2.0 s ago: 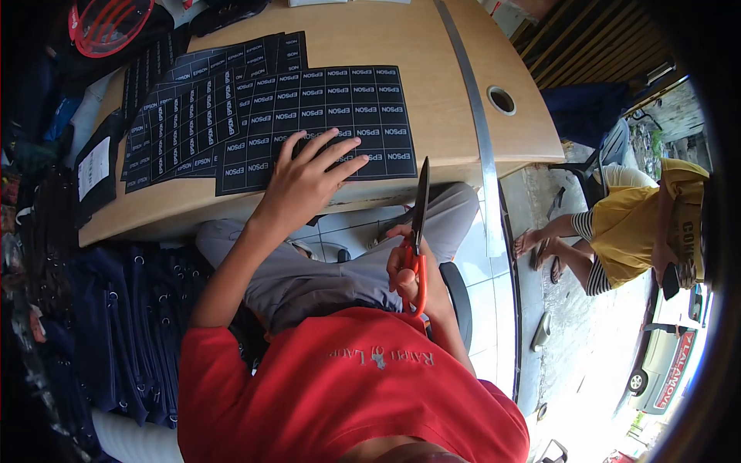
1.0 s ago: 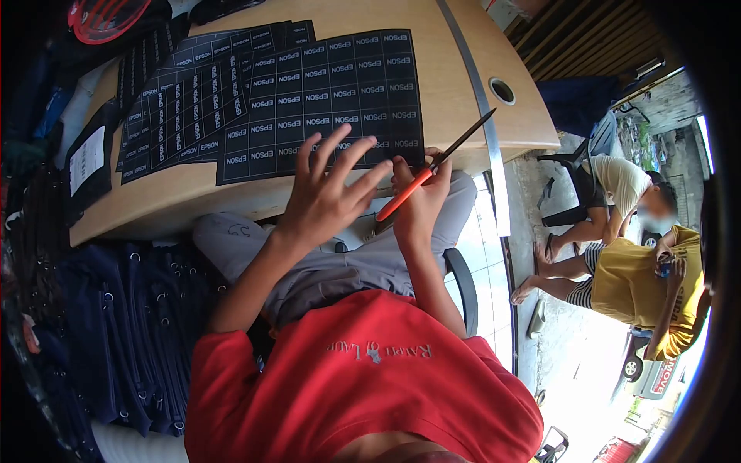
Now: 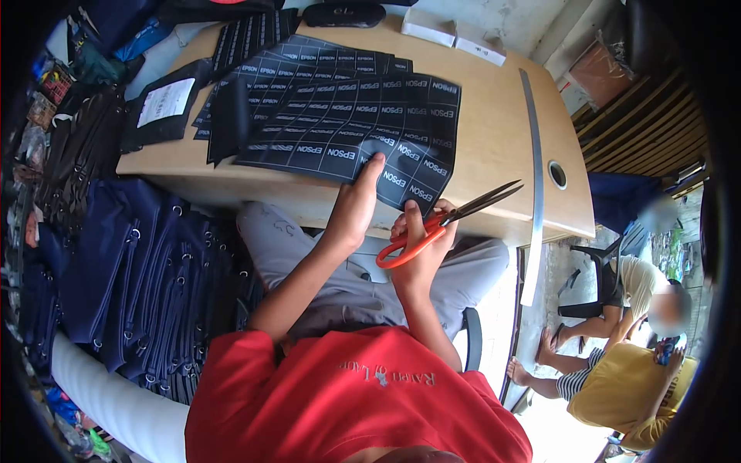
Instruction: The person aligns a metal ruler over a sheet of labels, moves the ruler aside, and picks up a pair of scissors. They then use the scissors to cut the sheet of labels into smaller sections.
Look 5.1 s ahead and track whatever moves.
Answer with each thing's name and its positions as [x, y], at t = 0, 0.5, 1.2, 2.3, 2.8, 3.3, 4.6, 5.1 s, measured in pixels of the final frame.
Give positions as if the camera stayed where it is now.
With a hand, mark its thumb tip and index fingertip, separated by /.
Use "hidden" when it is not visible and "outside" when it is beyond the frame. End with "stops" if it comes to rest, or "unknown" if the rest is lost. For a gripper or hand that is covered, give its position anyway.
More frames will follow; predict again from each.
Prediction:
orange-handled scissors: [446, 220] [460, 235] [427, 261] [425, 213] [430, 216] [436, 212] [421, 265] [424, 266]
black EPSON label sheet: [357, 125] [352, 119] [345, 141] [352, 141] [359, 143] [362, 141] [377, 156] [379, 164]
left hand: [378, 152]/[386, 153] [384, 126]/[397, 137] [397, 181]/[396, 181] [397, 193]/[400, 221] [403, 193]/[405, 218] [409, 187]/[413, 212] [419, 209]/[412, 234] [425, 217]/[420, 232]
right hand: [414, 202]/[432, 205] [436, 221]/[440, 213] [431, 263]/[401, 254] [429, 207]/[414, 191] [434, 209]/[418, 192] [441, 207]/[422, 190] [420, 266]/[407, 277] [424, 263]/[408, 281]

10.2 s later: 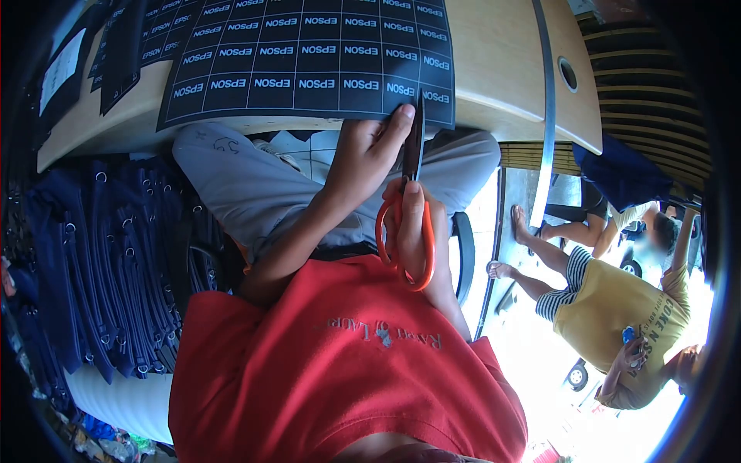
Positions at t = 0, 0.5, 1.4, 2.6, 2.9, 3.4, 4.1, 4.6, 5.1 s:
black EPSON label sheet: [318, 46] [316, 49] [354, 27] [336, 52] [333, 55] [327, 55] [328, 57] stops
left hand: [408, 112]/[407, 136] [407, 114]/[404, 140] [402, 86]/[394, 127] [409, 114]/[407, 139] [406, 112]/[406, 139] [405, 116]/[403, 140] [406, 121]/[406, 136] stops
right hand: [416, 181]/[388, 205] [416, 182]/[386, 203] [408, 185]/[386, 205] [410, 190]/[386, 205] [408, 194]/[383, 202] [411, 188]/[383, 197] [414, 181]/[388, 190] stops

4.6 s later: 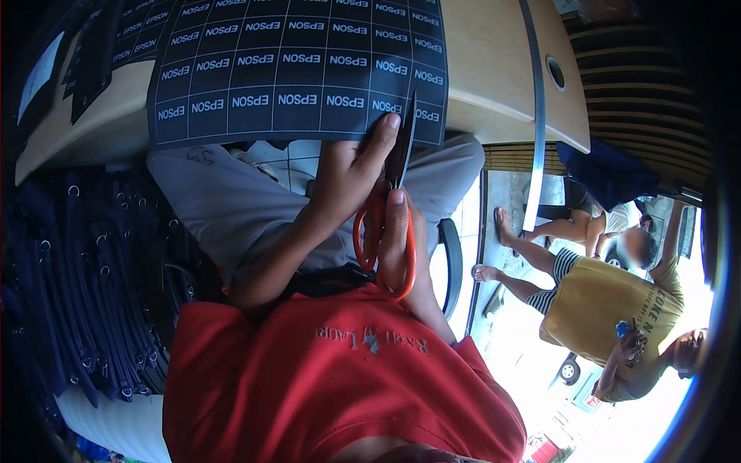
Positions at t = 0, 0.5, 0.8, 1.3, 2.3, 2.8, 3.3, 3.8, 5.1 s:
black EPSON label sheet: [303, 57] [300, 57] [298, 57] [297, 57] [293, 57] [286, 57] [283, 57] stops

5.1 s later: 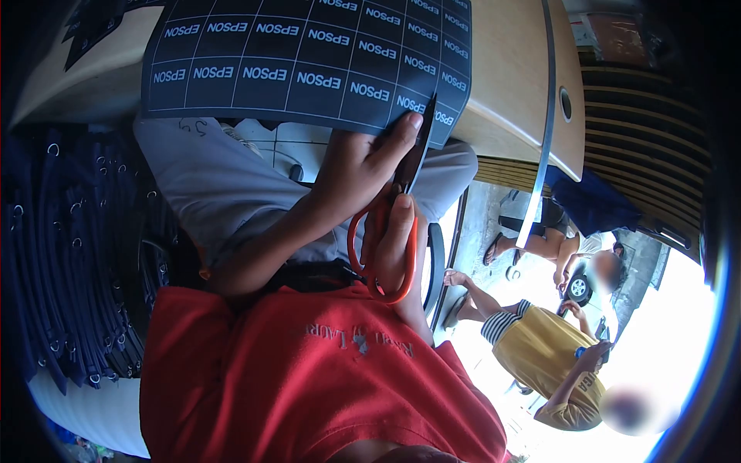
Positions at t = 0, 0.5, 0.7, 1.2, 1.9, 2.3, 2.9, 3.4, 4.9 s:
orange-handled scissors: [403, 193] [401, 194] [401, 195] [398, 194] [408, 202] [415, 199] [420, 194] [425, 185] [423, 191]
black EPSON label sheet: [317, 35] [317, 36] [315, 37] [314, 35] [347, 31] [373, 33] [371, 44] [353, 44] [354, 58]
left hand: [417, 122]/[411, 143] [416, 123]/[410, 145] [415, 122]/[408, 145] [412, 121]/[401, 150] [410, 120]/[402, 140] [414, 124]/[403, 148] [418, 138]/[414, 138] [419, 151]/[416, 146] [424, 165]/[415, 169]
right hand: [415, 194]/[372, 209] [409, 196]/[369, 209] [409, 196]/[370, 209] [407, 197]/[369, 208] [432, 240]/[379, 202] [430, 221]/[387, 198] [437, 203]/[392, 189] [447, 195]/[396, 185] [434, 193]/[393, 213]

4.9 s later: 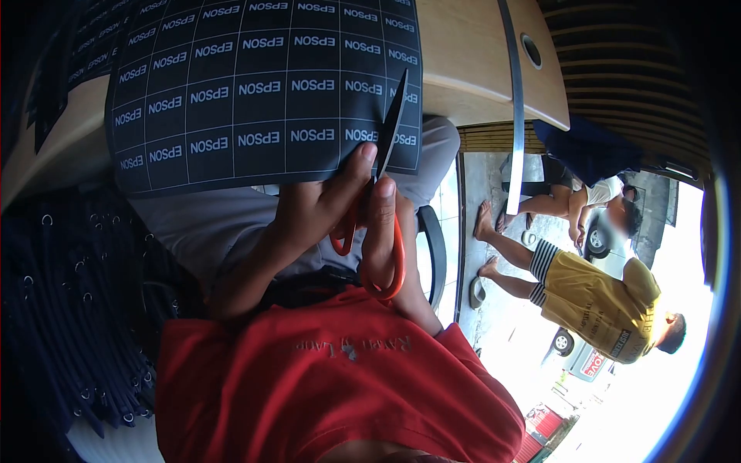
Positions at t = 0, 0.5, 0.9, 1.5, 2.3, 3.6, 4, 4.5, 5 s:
black EPSON label sheet: [269, 67] [263, 68] [261, 67] [260, 69] [260, 71] [256, 69] [254, 66] stops
left hand: [368, 152]/[364, 159] [366, 153]/[364, 145] [366, 155]/[364, 143] [365, 154]/[361, 139] [363, 155]/[361, 144] stops

